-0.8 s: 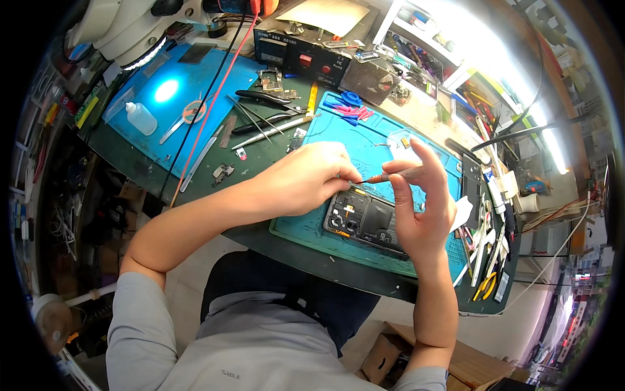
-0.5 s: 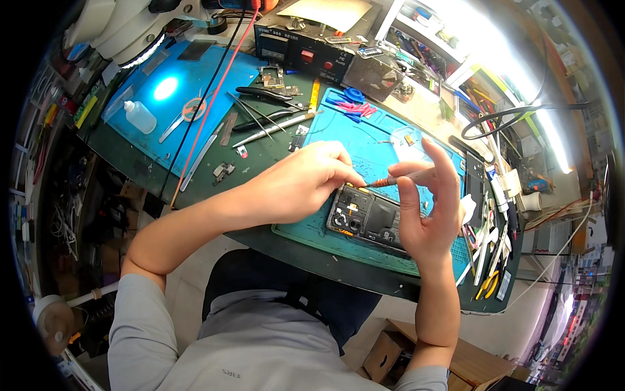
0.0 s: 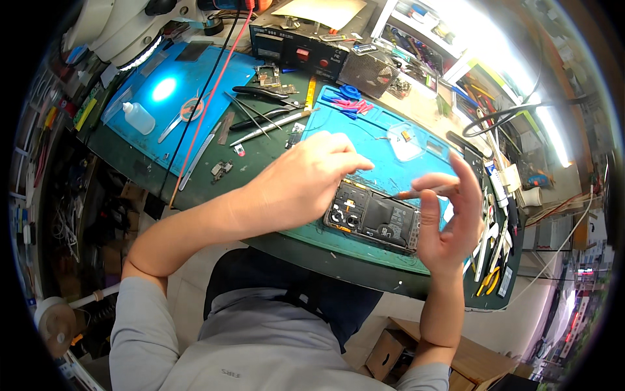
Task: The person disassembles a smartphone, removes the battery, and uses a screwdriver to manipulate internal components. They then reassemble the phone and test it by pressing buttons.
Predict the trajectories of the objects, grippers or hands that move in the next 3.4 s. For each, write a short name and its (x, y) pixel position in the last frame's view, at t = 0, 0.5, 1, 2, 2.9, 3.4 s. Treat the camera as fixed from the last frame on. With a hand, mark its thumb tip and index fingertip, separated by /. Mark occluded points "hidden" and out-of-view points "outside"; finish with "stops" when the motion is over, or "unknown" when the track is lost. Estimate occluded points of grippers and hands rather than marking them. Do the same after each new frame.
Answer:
precision screwdriver: (418, 194) (412, 208) (387, 201) (380, 173) hidden hidden
left hand: (340, 174)/(366, 166) (334, 225)/(363, 189) (313, 155)/(342, 142) (335, 229)/(359, 154) (299, 201)/(308, 153) (296, 191)/(303, 152)
right hand: (423, 188)/(447, 152) (412, 206)/(433, 169) (383, 196)/(395, 155) (381, 172)/(396, 135) (332, 157)/(353, 108) (316, 164)/(329, 107)

